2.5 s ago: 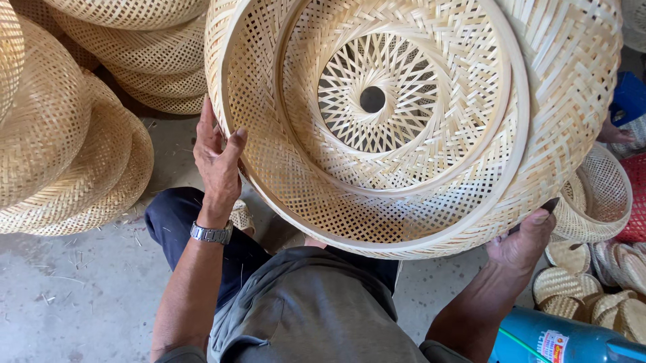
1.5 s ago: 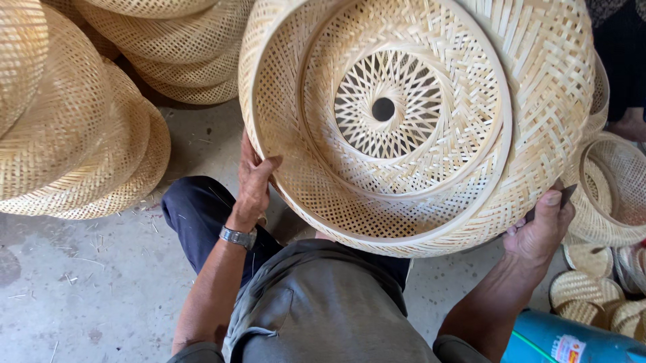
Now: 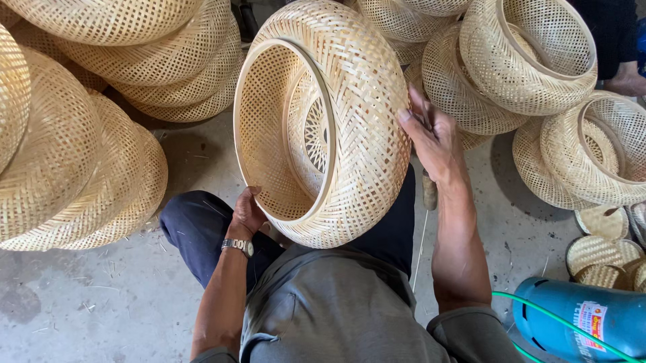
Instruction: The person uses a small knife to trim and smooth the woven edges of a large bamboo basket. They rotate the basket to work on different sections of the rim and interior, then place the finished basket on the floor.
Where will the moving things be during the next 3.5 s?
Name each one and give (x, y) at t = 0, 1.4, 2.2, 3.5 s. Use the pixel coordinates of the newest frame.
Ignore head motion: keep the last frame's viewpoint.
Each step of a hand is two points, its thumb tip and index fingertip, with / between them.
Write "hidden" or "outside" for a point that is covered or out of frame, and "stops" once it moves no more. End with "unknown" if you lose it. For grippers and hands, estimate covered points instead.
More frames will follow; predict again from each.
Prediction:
round woven bamboo basket: (323, 126) (331, 102) (343, 155) (348, 134)
wooden-handled knife: (429, 182) (416, 216) (433, 218) (513, 221)
left hand: (259, 189)/(271, 180) (279, 189)/(288, 175) (294, 208)/(252, 185) (359, 146)/(375, 142)
right hand: (404, 113)/(412, 87) (360, 190)/(389, 177) (388, 186)/(403, 180) (415, 211)/(417, 161)

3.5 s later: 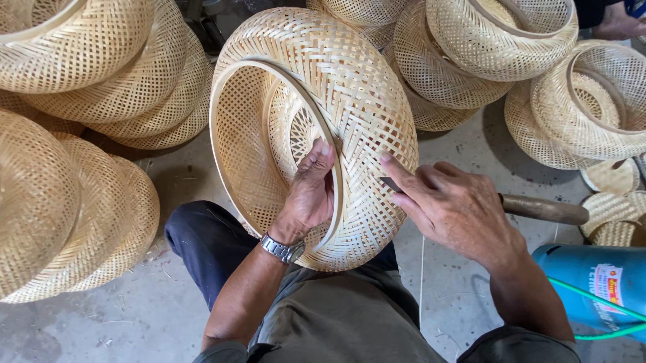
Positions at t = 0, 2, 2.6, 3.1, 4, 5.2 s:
round woven bamboo basket: (315, 139) hidden (267, 94) (245, 63) (270, 67) (264, 73)
wooden-handled knife: (490, 202) (409, 271) (384, 250) (337, 231) (334, 239) (355, 229)
right hand: (394, 205)/(383, 157) (405, 225)/(401, 230) (380, 189)/(355, 200) (345, 165)/(318, 182) (346, 177)/(322, 188) (358, 176)/(343, 187)

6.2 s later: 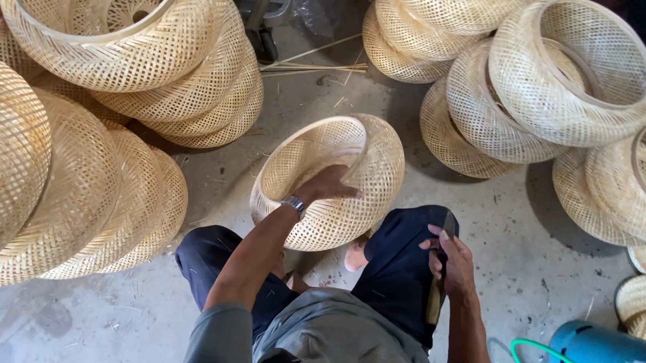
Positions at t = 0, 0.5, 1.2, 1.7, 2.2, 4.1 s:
round woven bamboo basket: (328, 182) (338, 155) (337, 99) (326, 114) stops
wooden-handled knife: (440, 270) (431, 246) (442, 238) (432, 230) (432, 246) (428, 238)
left hand: (359, 196)/(351, 172) (358, 178)/(359, 157) (327, 130)/(328, 126) (338, 229)/(335, 207) (347, 238)/(336, 229) unknown
right hand: (445, 233)/(430, 227) (432, 220)/(421, 217) (432, 232)/(423, 233) (429, 224)/(417, 224) (427, 215)/(413, 215) (421, 240)/(427, 217)

